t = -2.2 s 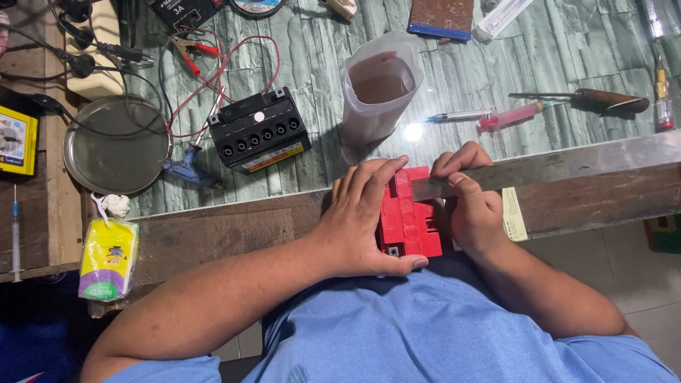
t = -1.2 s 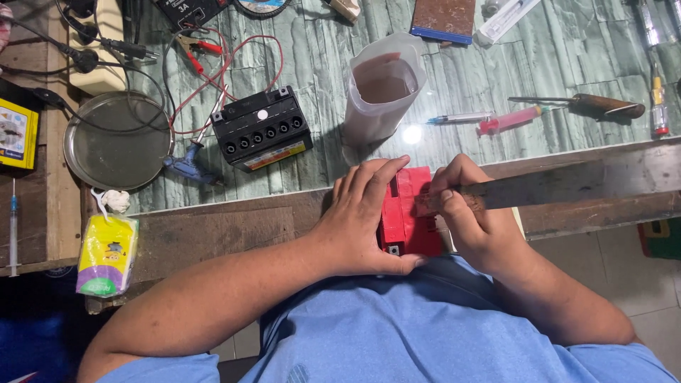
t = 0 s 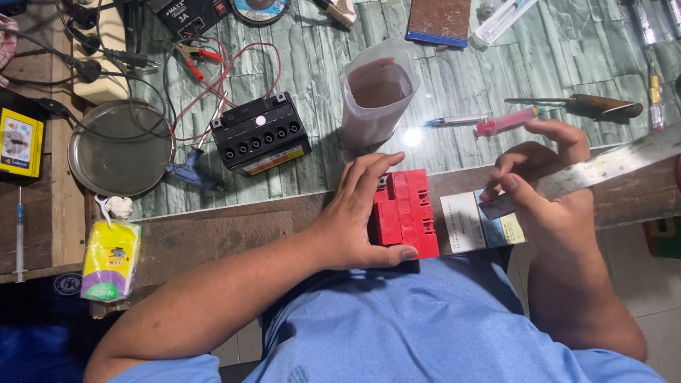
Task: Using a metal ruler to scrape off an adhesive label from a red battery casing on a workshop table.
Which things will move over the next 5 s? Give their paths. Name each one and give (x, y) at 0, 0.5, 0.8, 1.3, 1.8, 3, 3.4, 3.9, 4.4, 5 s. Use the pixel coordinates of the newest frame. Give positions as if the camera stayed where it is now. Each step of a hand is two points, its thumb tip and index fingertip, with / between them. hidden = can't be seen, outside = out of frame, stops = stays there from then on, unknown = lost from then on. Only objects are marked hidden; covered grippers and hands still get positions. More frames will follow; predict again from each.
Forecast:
metal ruler: (596, 170) (532, 129) (574, 180) (555, 163) (551, 190) (563, 175) (560, 200) (568, 220) (573, 234) (572, 222)
left hand: (412, 258)/(401, 158) (400, 192)/(407, 172) (398, 183)/(407, 173) (397, 185)/(406, 174) (398, 185)/(405, 169) (405, 238)/(397, 166) (405, 238)/(399, 173) (405, 246)/(399, 173) (403, 246)/(398, 172) (404, 244)/(400, 167)
right hand: (502, 176)/(529, 132) (512, 170)/(571, 87) (614, 156)/(638, 110) (537, 182)/(523, 178) (486, 209)/(494, 192) (515, 193)/(511, 184) (502, 221)/(501, 201) (496, 249)/(508, 223) (495, 262)/(508, 244) (505, 261)/(514, 232)

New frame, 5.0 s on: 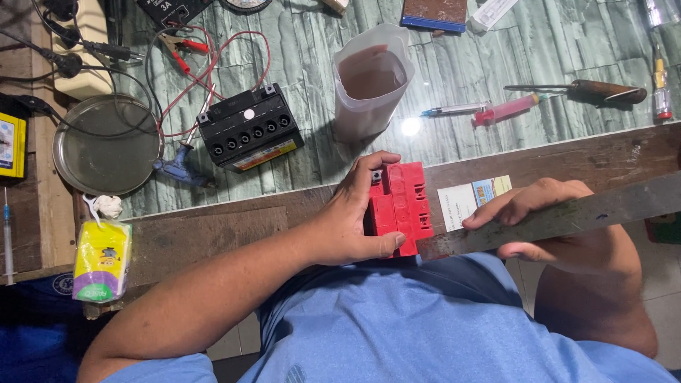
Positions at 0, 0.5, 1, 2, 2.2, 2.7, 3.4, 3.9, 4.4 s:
red-topped battery: (401, 209) (401, 209) (403, 210) (392, 220) (393, 220) (394, 220) (395, 219) (401, 221) (411, 215)
metal ruler: (575, 216) (566, 181) (577, 155) (520, 226) (521, 229) (530, 233) (524, 239) (522, 231) (535, 225)
left hand: (400, 240)/(396, 160) (400, 238)/(397, 161) (400, 232)/(398, 163) (373, 214)/(398, 158) (368, 262)/(398, 165) (389, 254)/(386, 179) (392, 256)/(391, 177) (388, 255)/(392, 180) (403, 250)/(389, 189)
right hand: (504, 256)/(514, 226) (492, 229)/(495, 207) (529, 190)/(533, 194) (513, 242)/(474, 209) (515, 243)/(477, 211) (530, 252)/(491, 215) (515, 255)/(482, 223) (510, 243)/(487, 220) (529, 237)/(489, 230)

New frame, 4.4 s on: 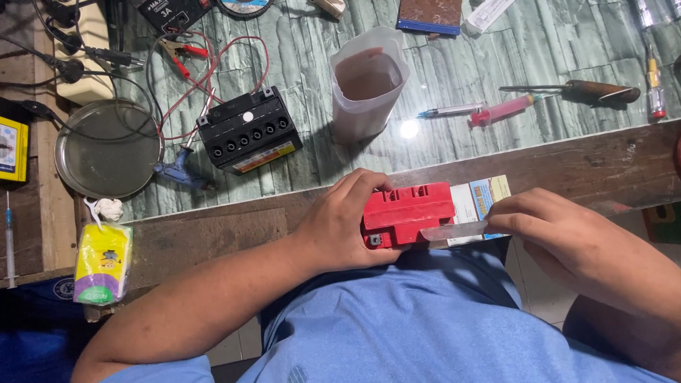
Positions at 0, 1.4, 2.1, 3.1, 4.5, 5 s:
metal ruler: (532, 223) (550, 228) (550, 230) (546, 224) (540, 239) (529, 237)
left hand: (401, 250)/(387, 190) (397, 255)/(406, 187) (402, 253)/(404, 186) (403, 255)/(404, 185) (407, 252)/(402, 184) (409, 252)/(401, 180)
right hand: (526, 235)/(487, 229) (522, 250)/(489, 224) (508, 248)/(485, 220) (495, 245)/(479, 222) (484, 250)/(456, 222) (473, 249)/(439, 227)

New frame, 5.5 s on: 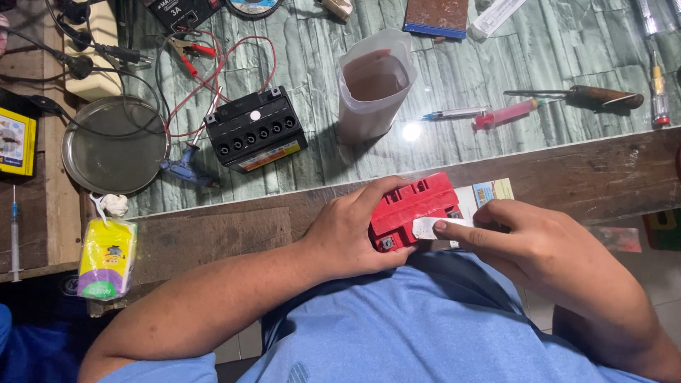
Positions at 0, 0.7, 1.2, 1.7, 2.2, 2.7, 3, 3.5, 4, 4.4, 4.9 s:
metal ruler: (527, 234) (533, 233) (535, 230) (526, 230) (515, 237) (519, 240) (519, 240) (517, 231) (510, 215) (518, 206) (507, 198)
left hand: (411, 252)/(405, 183) (403, 256)/(405, 183) (405, 257)/(406, 182) (406, 253)/(405, 183) (408, 253)/(404, 184) (404, 255)/(406, 184) (408, 253)/(403, 182) (403, 256)/(406, 178) (419, 261)/(395, 170) (417, 261)/(401, 168) (412, 260)/(407, 171)
right hand: (471, 247)/(439, 227) (478, 253)/(434, 231) (501, 250)/(432, 228) (465, 255)/(424, 232) (453, 247)/(422, 229) (463, 253)/(422, 227) (458, 252)/(439, 223) (461, 247)/(434, 219) (462, 227)/(444, 209) (456, 223)/(444, 208) (459, 228)/(441, 205)

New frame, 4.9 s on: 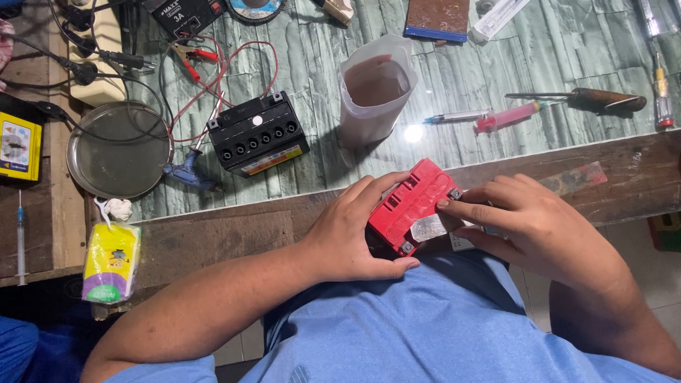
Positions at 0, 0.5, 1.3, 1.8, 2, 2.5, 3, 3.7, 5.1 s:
metal ruler: (509, 201) (498, 191) (504, 178) (542, 208) (552, 228) (560, 243) (567, 241) (524, 245) (560, 242)
left hand: (414, 264)/(408, 175) (409, 267)/(403, 162) (408, 272)/(400, 165) (406, 259)/(401, 169) (412, 258)/(395, 164) (418, 262)/(395, 152) stops
right hand: (461, 231)/(442, 208) (460, 230)/(442, 200) (463, 224)/(442, 191) (471, 237)/(462, 213) (479, 244)/(450, 224) (482, 259)/(452, 224) (509, 252)/(451, 219) (464, 253)/(444, 225) (479, 253)/(448, 225)

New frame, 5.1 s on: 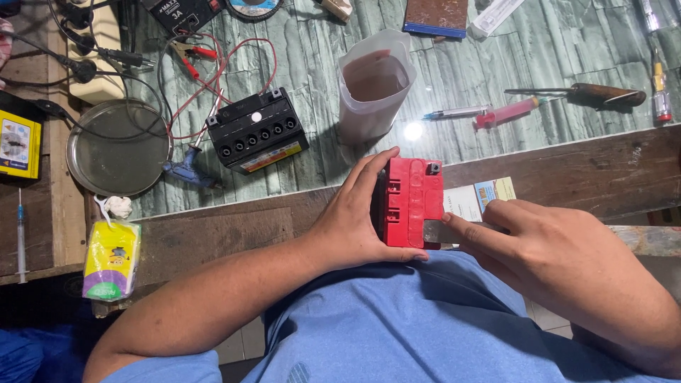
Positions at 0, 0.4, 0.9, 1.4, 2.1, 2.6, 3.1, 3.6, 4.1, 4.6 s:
metal ruler: (559, 236) (558, 235) (556, 235) (514, 233) (556, 218) (568, 221) (573, 225) (573, 209) (575, 207) (550, 209)
right hand: (478, 249)/(448, 220) (476, 246)/(452, 225) (475, 248)/(445, 222) (464, 239)/(446, 220) (462, 239)/(456, 214) (469, 233)/(461, 214) (474, 237)/(456, 209) (495, 229)/(469, 219) (463, 230)/(460, 211) (463, 227)/(460, 210)

